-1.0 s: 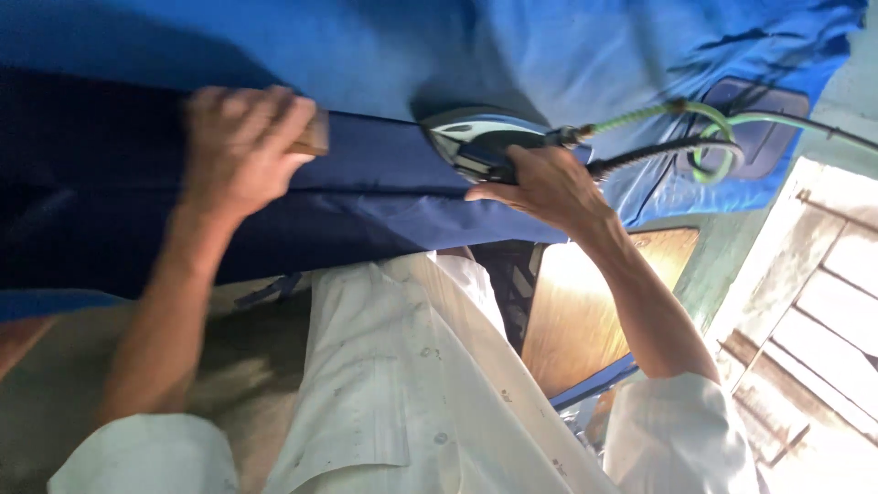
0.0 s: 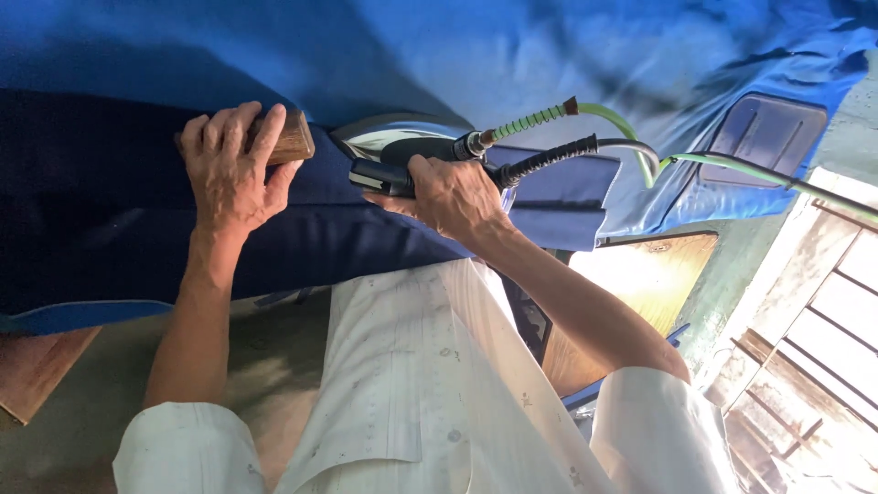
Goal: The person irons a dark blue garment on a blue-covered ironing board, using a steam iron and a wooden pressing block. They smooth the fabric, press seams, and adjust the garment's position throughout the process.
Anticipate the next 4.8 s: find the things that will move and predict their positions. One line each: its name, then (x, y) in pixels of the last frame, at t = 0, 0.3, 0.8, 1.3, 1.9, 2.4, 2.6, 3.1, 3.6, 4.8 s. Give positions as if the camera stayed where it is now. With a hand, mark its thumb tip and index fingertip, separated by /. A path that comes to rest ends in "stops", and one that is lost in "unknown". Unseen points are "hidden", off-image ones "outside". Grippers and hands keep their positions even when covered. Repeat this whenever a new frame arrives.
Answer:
steam iron with black handle: (405, 154) (428, 158) (610, 157) (600, 179) (637, 158) (649, 151) (655, 149) (767, 176) (764, 165) (753, 177)
wooden pressing block: (258, 140) (284, 149) (443, 161) (429, 155) (493, 162) (505, 159) (521, 165) (591, 170) (589, 172) outside
dark blue garment: (281, 217) (281, 217) (281, 217) (281, 217) (281, 217) (281, 217) (281, 217) (281, 217) (281, 217) (279, 195)
left hand: (299, 157)/(280, 109) (329, 165)/(316, 114) (485, 182)/(496, 142) (480, 175)/(481, 128) (539, 181)/(558, 148) (547, 180)/(570, 147) (564, 185)/(586, 154) (628, 185)/(649, 158) (618, 190)/(643, 160) (75, 161)/(47, 65)
right hand: (373, 200)/(434, 192) (396, 214)/(444, 190) (589, 190)/(625, 183) (578, 235)/(609, 205) (611, 181)/(644, 182) (624, 169)/(650, 173) (629, 164)/(655, 170) (805, 155)/(777, 188) (811, 134)/(770, 171) (602, 203)/(605, 198)

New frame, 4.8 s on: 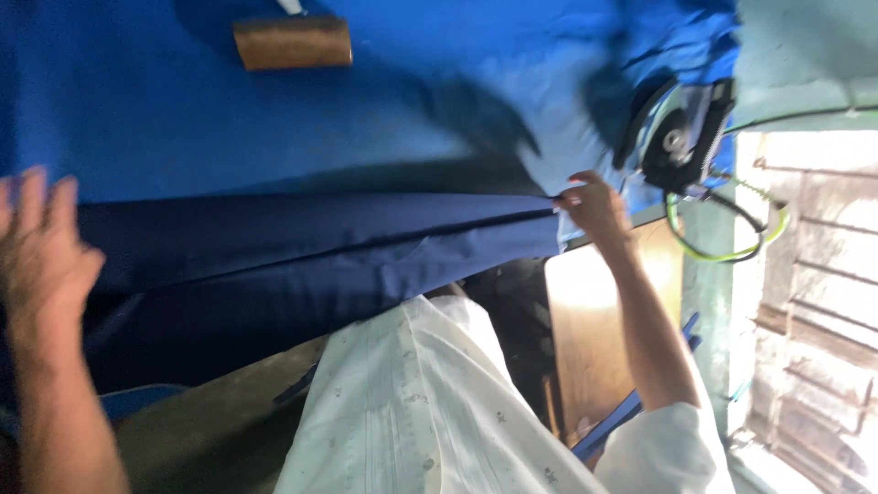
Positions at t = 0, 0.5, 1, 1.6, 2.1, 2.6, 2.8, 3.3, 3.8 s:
dark blue garment: (274, 270) (262, 148) (257, 167) (298, 212) (304, 219) (328, 230) (348, 227) (379, 230) (383, 234)
right hand: (556, 203)/(559, 199) (711, 123)/(709, 100) (540, 196)/(541, 169) (550, 223)/(549, 218) (536, 243)/(540, 261) (540, 225)/(543, 206) (523, 236)/(539, 190) (529, 242)/(546, 178) (621, 173)/(613, 166)

